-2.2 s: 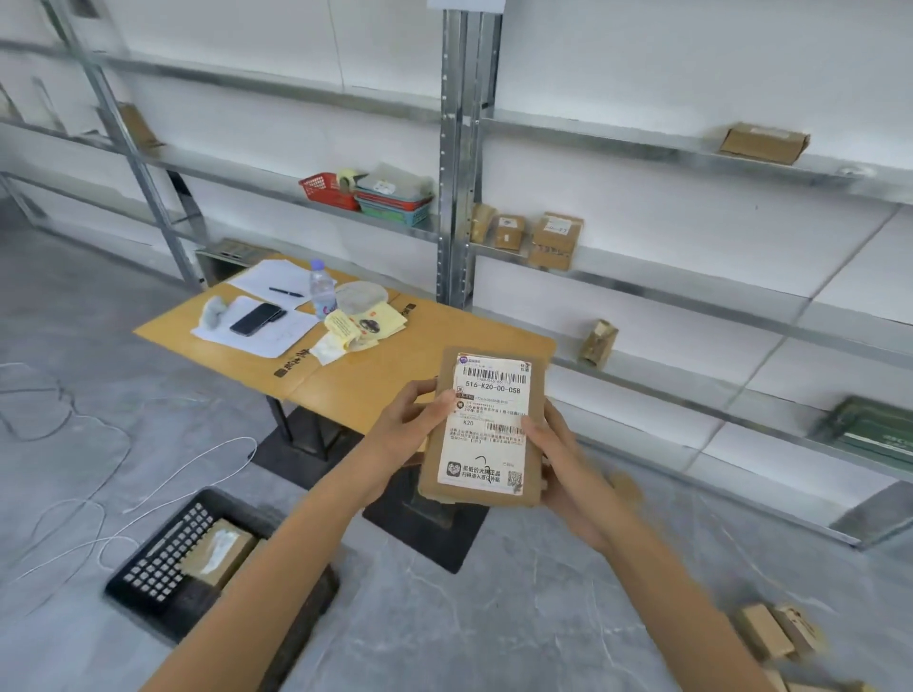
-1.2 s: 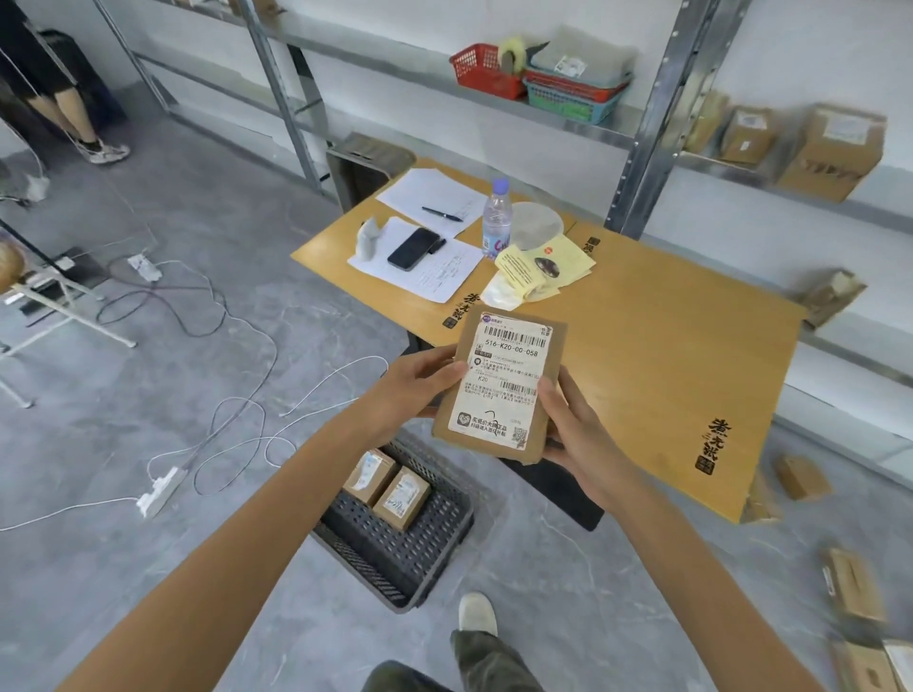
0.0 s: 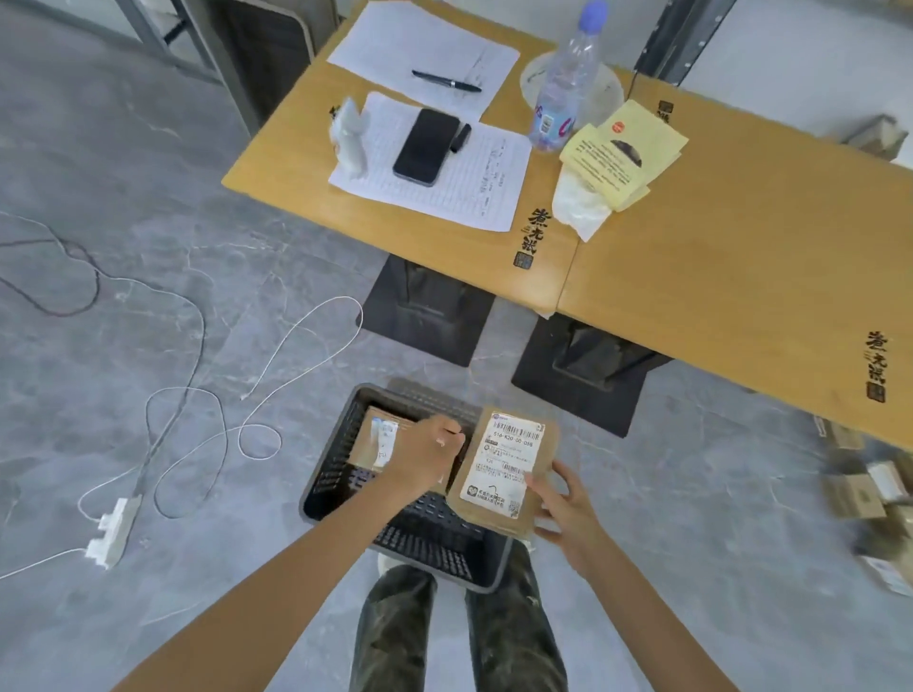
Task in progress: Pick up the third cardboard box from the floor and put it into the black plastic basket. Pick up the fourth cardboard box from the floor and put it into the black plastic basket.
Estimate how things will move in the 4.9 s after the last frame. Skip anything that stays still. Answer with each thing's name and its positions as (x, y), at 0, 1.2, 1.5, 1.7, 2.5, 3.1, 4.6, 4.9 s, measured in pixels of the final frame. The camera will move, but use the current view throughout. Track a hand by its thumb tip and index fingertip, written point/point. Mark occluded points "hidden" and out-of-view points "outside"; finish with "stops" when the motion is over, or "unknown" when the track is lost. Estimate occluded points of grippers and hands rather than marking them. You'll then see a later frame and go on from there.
cardboard box with large barcode label: (504, 468) (469, 464) (468, 461) (468, 461) hidden hidden hidden hidden
left hand: (461, 432)/(461, 432) (418, 469)/(426, 470) (431, 440)/(440, 440) (443, 400)/(452, 404) unknown
right hand: (521, 472)/(544, 459) (482, 475)/(486, 454) (483, 454)/(474, 447) (482, 410)/(472, 406) unknown

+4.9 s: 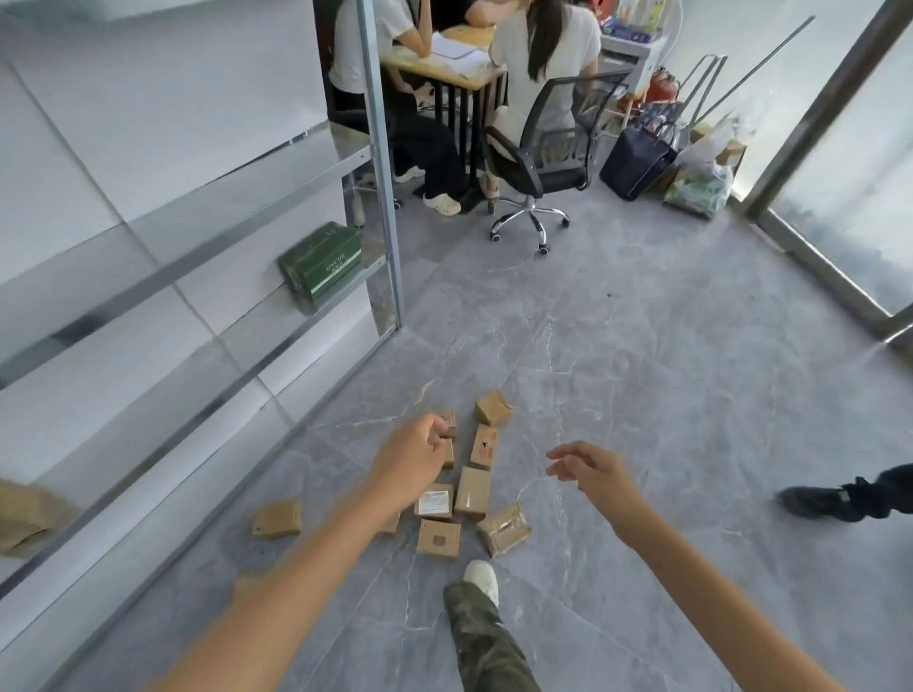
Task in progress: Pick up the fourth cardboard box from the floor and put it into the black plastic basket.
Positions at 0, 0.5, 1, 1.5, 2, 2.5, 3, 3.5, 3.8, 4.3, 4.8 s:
plain cardboard box with small hole: (472, 491) (472, 491) (472, 488) (476, 418) (441, 201) (344, 36) (332, 118) (321, 305) (169, 653) hidden hidden
left hand: (438, 436)/(447, 429) (433, 445)/(437, 443) (453, 498)/(454, 482) (452, 435)/(456, 418) (415, 224)/(415, 201) (284, 21)/(266, 22) (337, 78)/(273, 94) (251, 340)/(205, 348) outside unknown
right hand: (570, 460)/(548, 458) (521, 465)/(510, 463) (483, 499)/(482, 493) (493, 425)/(493, 414) (439, 218)/(475, 198) (380, 28)/(376, 57) (377, 93)/(357, 80) (399, 196)/(359, 175) (274, 555)/(199, 398) unknown

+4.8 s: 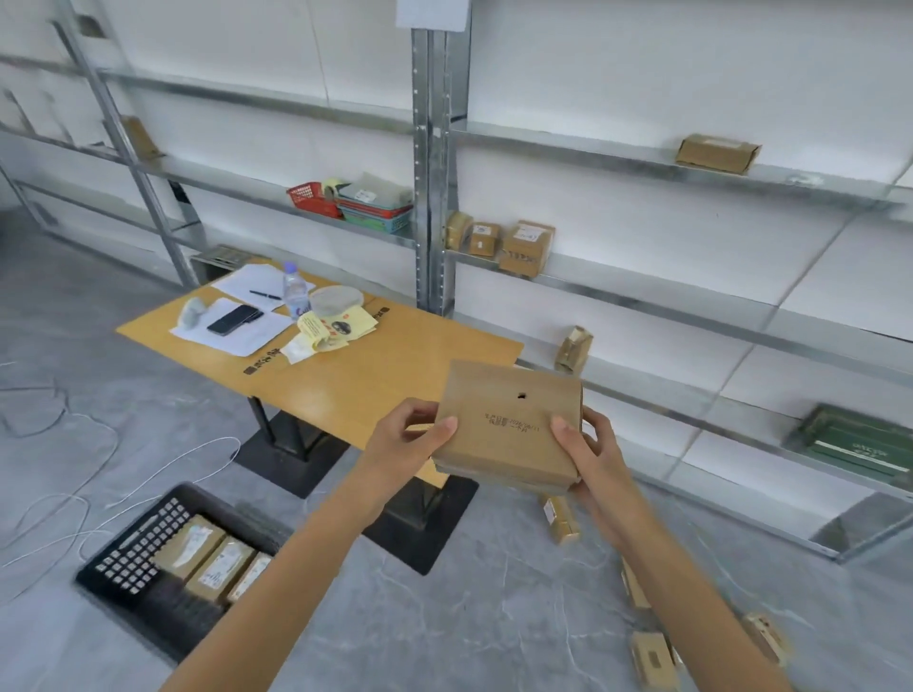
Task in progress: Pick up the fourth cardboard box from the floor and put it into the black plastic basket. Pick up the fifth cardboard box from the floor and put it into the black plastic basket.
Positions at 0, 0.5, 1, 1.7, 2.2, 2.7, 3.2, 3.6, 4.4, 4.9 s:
plain cardboard box with small hole: (509, 424) (160, 440) (96, 396) (86, 368) (57, 410) (125, 548) (140, 579) (121, 550) hidden hidden
left hand: (453, 416)/(449, 413) (100, 437)/(111, 433) (43, 401)/(37, 392) (55, 365)/(58, 362) (39, 396)/(52, 395) (102, 473)/(115, 476) (106, 509)/(123, 505) (107, 471)/(122, 470) (116, 272)/(126, 266) (271, 357)/(284, 347)
right hand: (556, 421)/(561, 401) (205, 429)/(258, 403) (134, 394)/(178, 374) (108, 367)/(149, 368) (78, 424)/(122, 422) (131, 555)/(168, 555) (140, 599)/(167, 591) (155, 543)/(158, 545) (113, 289)/(118, 274) (340, 448)/(345, 418)

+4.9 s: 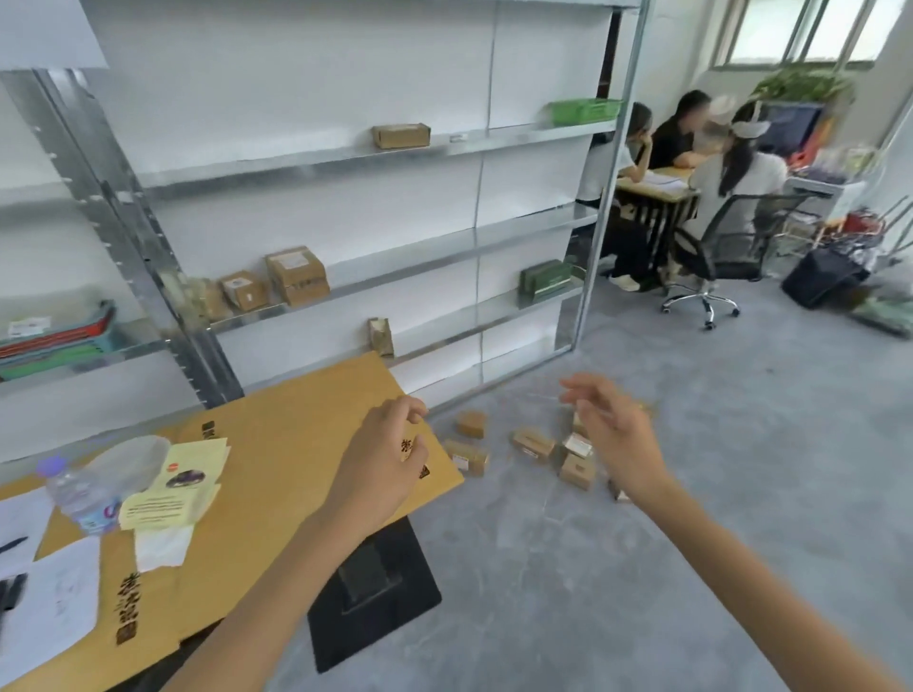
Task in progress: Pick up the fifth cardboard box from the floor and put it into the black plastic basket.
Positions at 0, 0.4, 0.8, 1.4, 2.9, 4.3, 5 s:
cardboard box with label marked 1786: (619, 491) (619, 491) (619, 491) (619, 491) (631, 484) (621, 219) (567, 257)
left hand: (421, 431)/(428, 409) (533, 367)/(539, 347) (515, 344)/(522, 331) (556, 308)/(561, 303) (613, 471)/(612, 473) (602, 201)/(588, 202) (581, 246)/(559, 242)
right hand: (581, 404)/(562, 386) (719, 356)/(697, 345) (706, 344)/(687, 334) (678, 322)/(665, 316) (651, 477)/(650, 478) (648, 188)/(642, 188) (595, 243)/(585, 234)

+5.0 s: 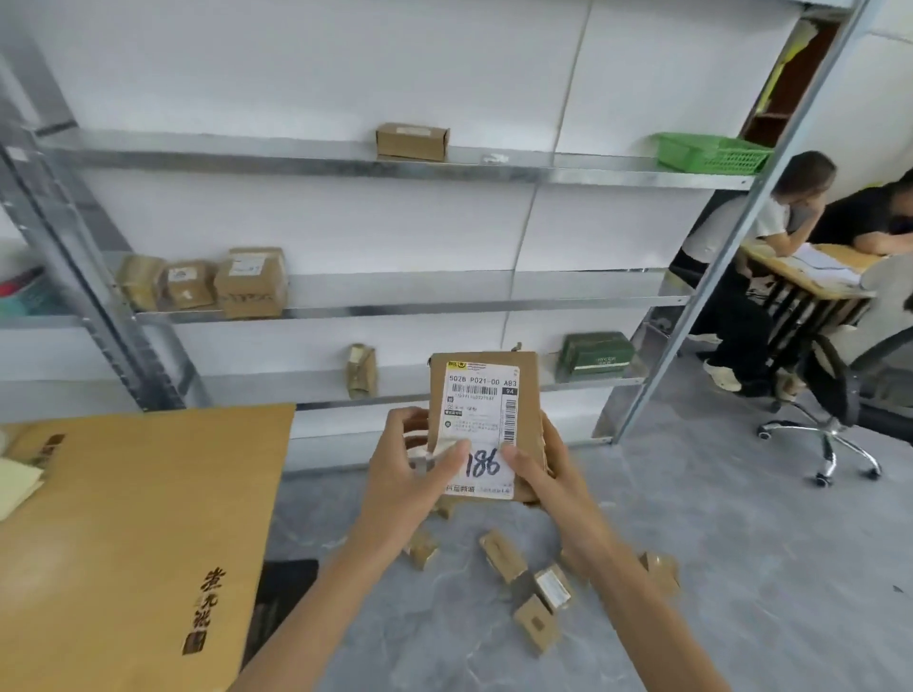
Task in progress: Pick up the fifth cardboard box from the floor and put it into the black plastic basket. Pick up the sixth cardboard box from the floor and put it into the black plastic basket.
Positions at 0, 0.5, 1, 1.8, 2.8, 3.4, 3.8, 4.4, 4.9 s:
cardboard box with label marked 1786: (485, 425) (262, 672) outside hidden outside outside outside outside hidden
left hand: (470, 444)/(438, 417) (245, 630)/(188, 536) outside unknown
right hand: (499, 449)/(521, 402) (302, 670)/(348, 542) outside outside outside outside outside outside outside

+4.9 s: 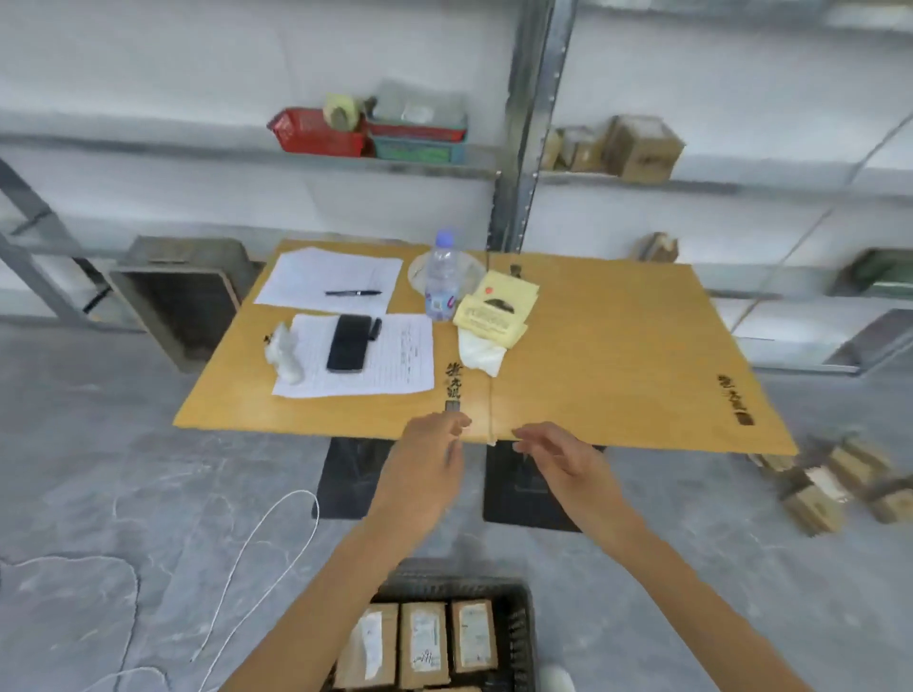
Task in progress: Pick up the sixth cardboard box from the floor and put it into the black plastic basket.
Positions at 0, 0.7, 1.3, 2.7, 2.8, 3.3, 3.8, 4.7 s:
long taped cardboard box: (773, 461) (773, 461) (773, 461) (773, 461) (773, 461) (773, 461) (773, 461) outside
left hand: (457, 435)/(471, 414) outside outside outside (904, 262)/(904, 263) (761, 304)/(759, 308) (672, 392)/(664, 379) (856, 184)/(863, 164)
right hand: (529, 443)/(510, 435) outside outside outside outside (879, 344)/(868, 345) (735, 426)/(727, 430) outside

